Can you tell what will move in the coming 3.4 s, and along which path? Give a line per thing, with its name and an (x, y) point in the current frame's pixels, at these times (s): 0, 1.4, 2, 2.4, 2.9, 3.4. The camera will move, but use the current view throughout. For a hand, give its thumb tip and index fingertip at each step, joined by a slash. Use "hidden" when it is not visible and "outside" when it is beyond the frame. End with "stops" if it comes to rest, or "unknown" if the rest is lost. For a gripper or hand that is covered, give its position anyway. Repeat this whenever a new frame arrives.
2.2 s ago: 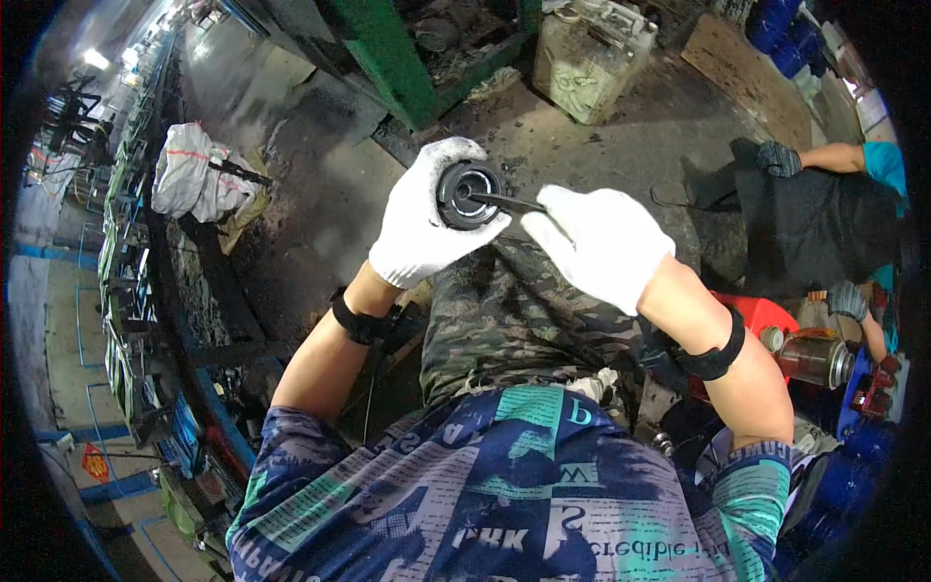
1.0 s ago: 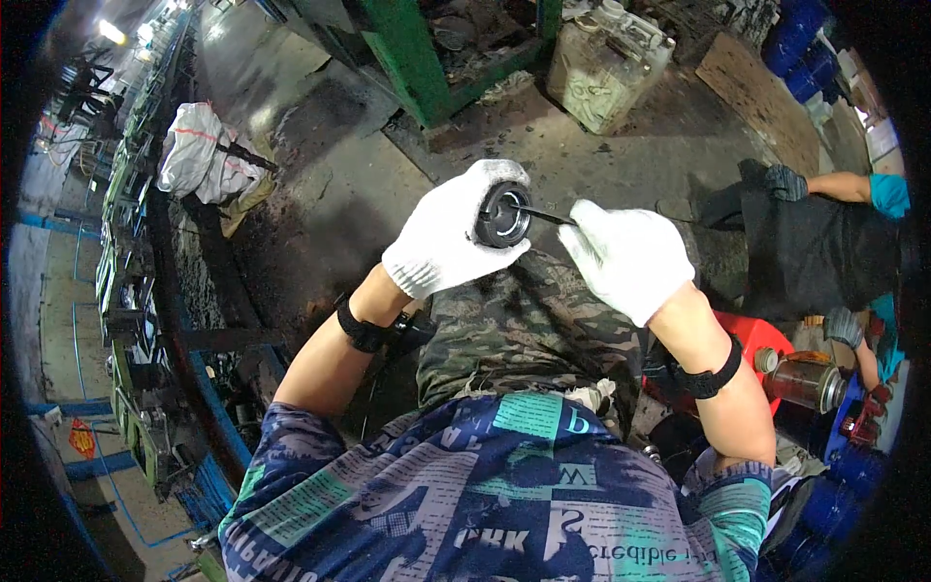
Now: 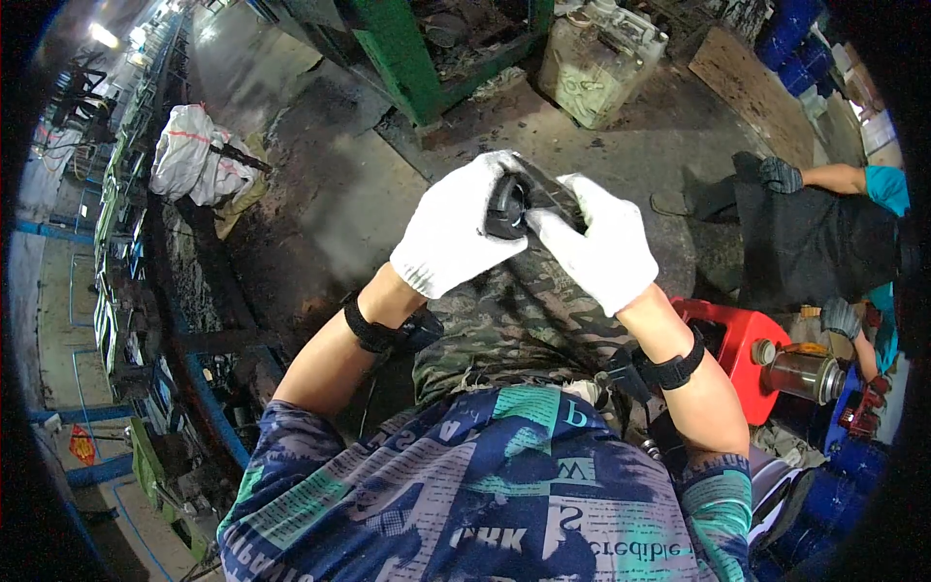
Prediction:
black round rubber part with metal ring: (506, 207) (469, 170) (444, 132) (420, 108) (411, 102) (371, 73)
metal scissors with dark handles: (564, 204) (513, 169) (466, 178) (474, 95) (428, 107) (485, 110)
left hand: (526, 234)/(516, 171) (495, 199)/(483, 132) (452, 151)/(448, 98) (436, 129)/(430, 78) (423, 128)/(423, 79) (387, 97)/(379, 41)
right hand: (540, 215)/(550, 193) (513, 179)/(544, 176) (448, 151)/(459, 189) (450, 112)/(456, 98) (422, 114)/(434, 105) (473, 110)/(482, 119)

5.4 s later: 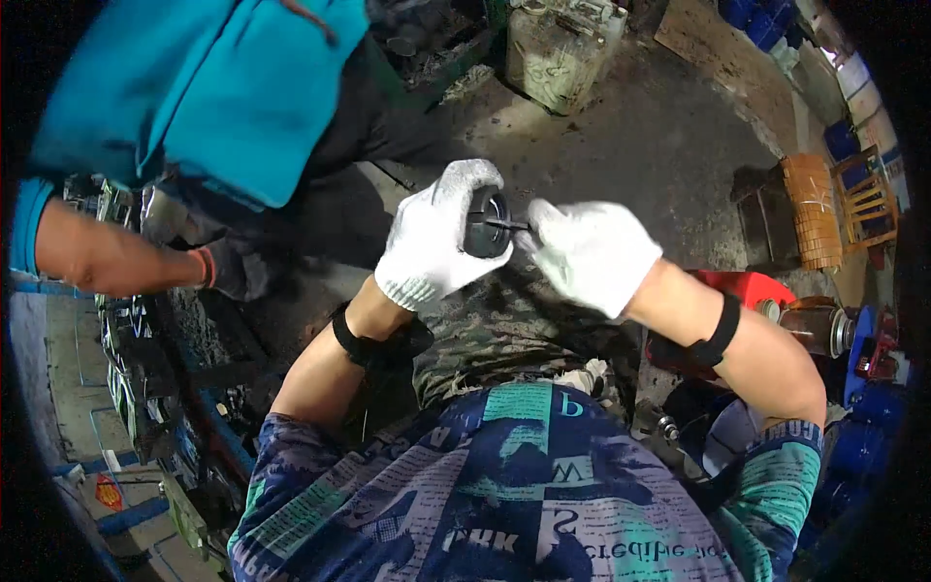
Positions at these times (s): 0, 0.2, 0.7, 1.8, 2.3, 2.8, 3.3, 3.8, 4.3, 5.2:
black round rubber part with metal ring: (487, 223) (471, 201) (407, 159) (322, 125) (306, 117) (273, 105) (258, 97) (246, 99) (253, 108) (237, 112)
metal scissors with dark handles: (524, 226) (507, 227) (438, 162) (352, 116) (305, 149) (296, 98) (261, 112) (336, 105) (291, 106) (256, 99)
left hand: (504, 245)/(498, 184) (486, 218)/(481, 165) (428, 175)/(410, 116) (338, 137)/(323, 93) (318, 119)/(306, 90) (290, 110)/(277, 79) (277, 97)/(255, 79) (264, 109)/(249, 80) (265, 117)/(255, 90) (233, 131)/(246, 99)
right hand: (528, 240)/(542, 228) (488, 231)/(502, 254) (436, 174)/(460, 179) (348, 121)/(370, 118) (299, 127)/(301, 152) (292, 101)/(315, 100) (258, 111)/(264, 131) (326, 102)/(334, 112) (285, 109)/(297, 110) (254, 101)/(265, 97)

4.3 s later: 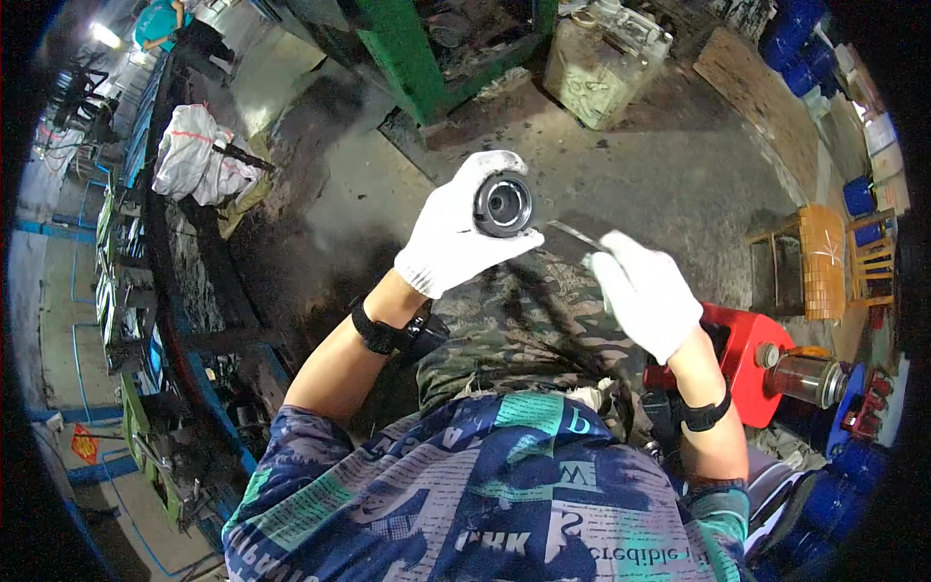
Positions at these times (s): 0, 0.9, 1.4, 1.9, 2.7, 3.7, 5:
black round rubber part with metal ring: (503, 204) (440, 182) (393, 175) (356, 136) (341, 142) (309, 105) (327, 133)
metal scissors with dark handles: (596, 244) (507, 182) (442, 198) (468, 156) (370, 158) (473, 162) (349, 134)
left hand: (535, 238)/(514, 163) (441, 231)/(464, 160) (394, 210)/(418, 152) (357, 177)/(380, 114) (345, 171)/(362, 117) (321, 131)/(319, 83) (329, 152)/(340, 114)
right hand: (595, 253)/(600, 254) (515, 195)/(536, 193) (443, 191)/(469, 219) (463, 163)/(475, 187) (364, 161)/(382, 187) (470, 158)/(465, 154) (349, 139)/(365, 142)

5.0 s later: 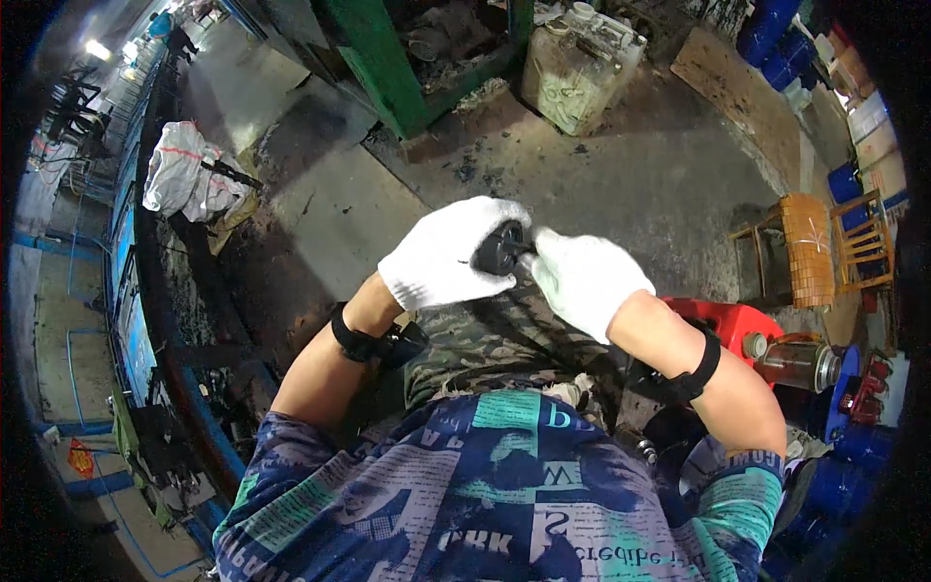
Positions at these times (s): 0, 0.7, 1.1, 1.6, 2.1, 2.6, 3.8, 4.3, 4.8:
black round rubber part with metal ring: (500, 247) (455, 192) (461, 215) (450, 166) (469, 83) (267, 16) (183, 35) outside outside
metal scissors with dark handles: (529, 250) (586, 251) (487, 213) (574, 233) (605, 106) (471, 5) (224, 7) outside outside
left hand: (509, 281)/(521, 221) (478, 232)/(483, 149) (476, 257)/(494, 180) (469, 203)/(480, 135) (483, 114)/(486, 67) (275, 18)/outside (186, 32)/(189, 29) outside outside
right hand: (538, 265)/(552, 266) (582, 258)/(588, 270) (505, 223)/(516, 218) (553, 201)/(553, 232) (601, 92)/(591, 104) (447, 20)/(445, 31) (222, 7)/(221, 13) outside/(226, 3) outside

